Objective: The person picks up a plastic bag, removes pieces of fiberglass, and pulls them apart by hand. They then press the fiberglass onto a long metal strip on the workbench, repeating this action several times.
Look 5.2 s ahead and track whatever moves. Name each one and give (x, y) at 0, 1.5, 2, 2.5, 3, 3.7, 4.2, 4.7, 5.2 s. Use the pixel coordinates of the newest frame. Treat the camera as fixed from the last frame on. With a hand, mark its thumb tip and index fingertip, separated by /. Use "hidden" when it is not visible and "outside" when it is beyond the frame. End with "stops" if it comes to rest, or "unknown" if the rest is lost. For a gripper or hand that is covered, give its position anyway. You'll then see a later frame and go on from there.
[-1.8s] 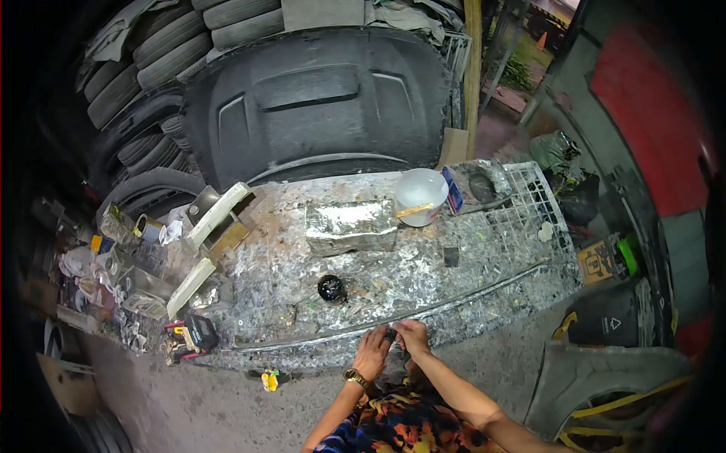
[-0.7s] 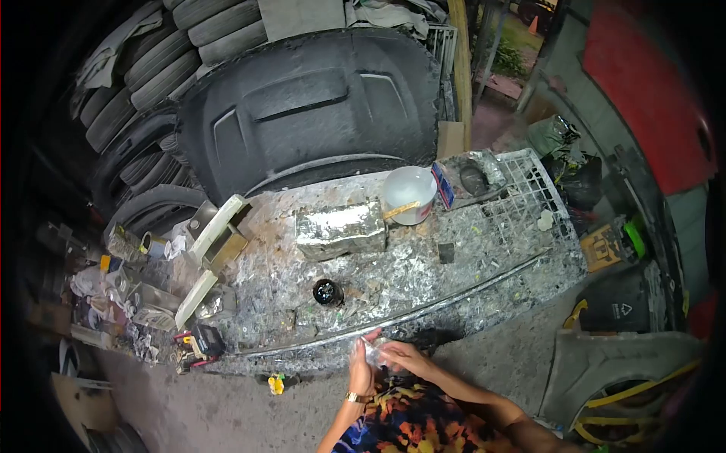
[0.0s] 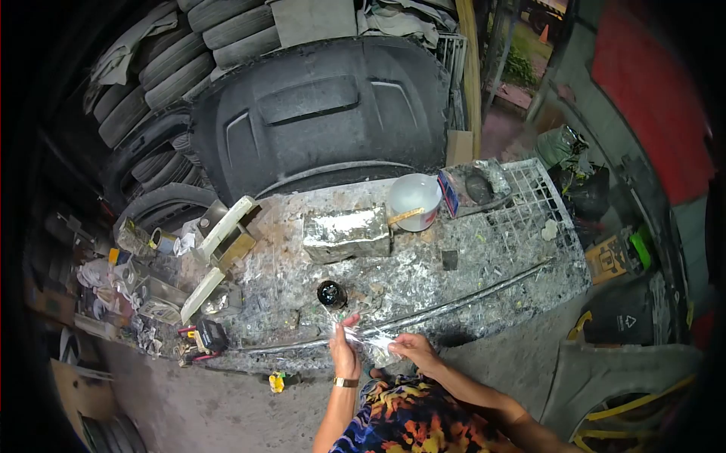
small clear plastic sheet: (365, 337) (360, 342) (360, 347) (382, 343) (401, 340) (401, 339) (387, 347) (386, 347) (399, 346)
left hand: (337, 322)/(355, 317) (344, 324)/(358, 330) (340, 337)/(356, 339) (364, 343)/(369, 340) (391, 347)/(394, 338) (395, 348)/(398, 334) (376, 329)/(391, 325) (349, 336)/(367, 328) (381, 335)/(396, 332)
right hand: (390, 343)/(390, 345) (364, 340)/(369, 343) (372, 345)/(375, 350) (392, 331)/(395, 337) (407, 324)/(406, 324) (412, 335)/(402, 320) (387, 346)/(385, 346) (402, 344)/(403, 347) (404, 344)/(404, 345)

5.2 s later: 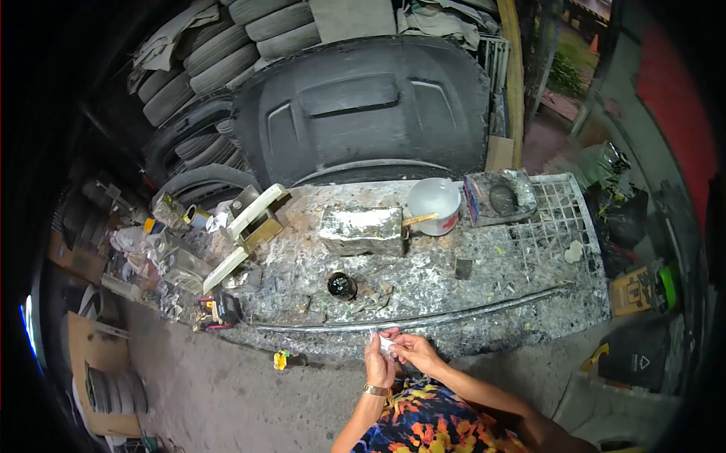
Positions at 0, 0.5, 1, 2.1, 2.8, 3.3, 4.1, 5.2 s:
small clear plastic sheet: (387, 345) (385, 349) (389, 349) (405, 337) (405, 342) (382, 342) (381, 342) (416, 336)
left hand: (371, 331)/(387, 332) (367, 340)/(369, 342) (382, 333)/(387, 340) (399, 344)/(403, 334) (393, 341)/(397, 338) (363, 316)/(380, 324) (362, 322)/(377, 330) (419, 339)/(417, 331)
right hand: (392, 344)/(392, 346) (402, 345)/(404, 349) (400, 339)/(402, 340) (414, 330)/(414, 323) (422, 341)/(418, 327) (385, 339)/(387, 341) (389, 338)/(388, 341) (426, 334)/(422, 320)

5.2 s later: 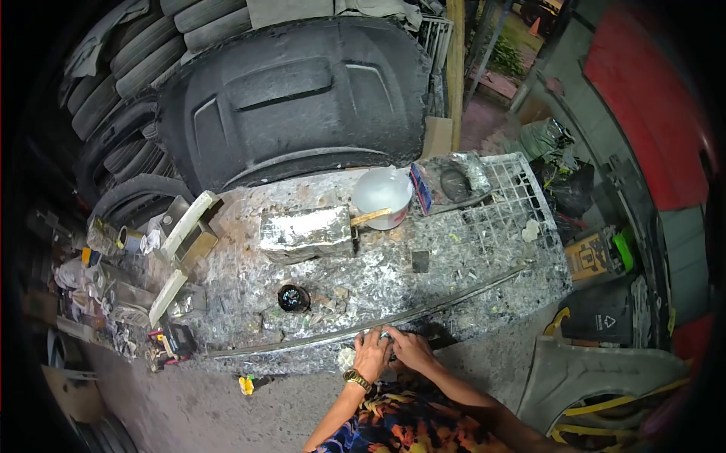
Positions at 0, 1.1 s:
small clear plastic sheet: (387, 343) (398, 364)
left hand: (390, 345)/(386, 337) (395, 363)/(395, 349)
right hand: (397, 339)/(390, 325) (418, 368)/(417, 356)

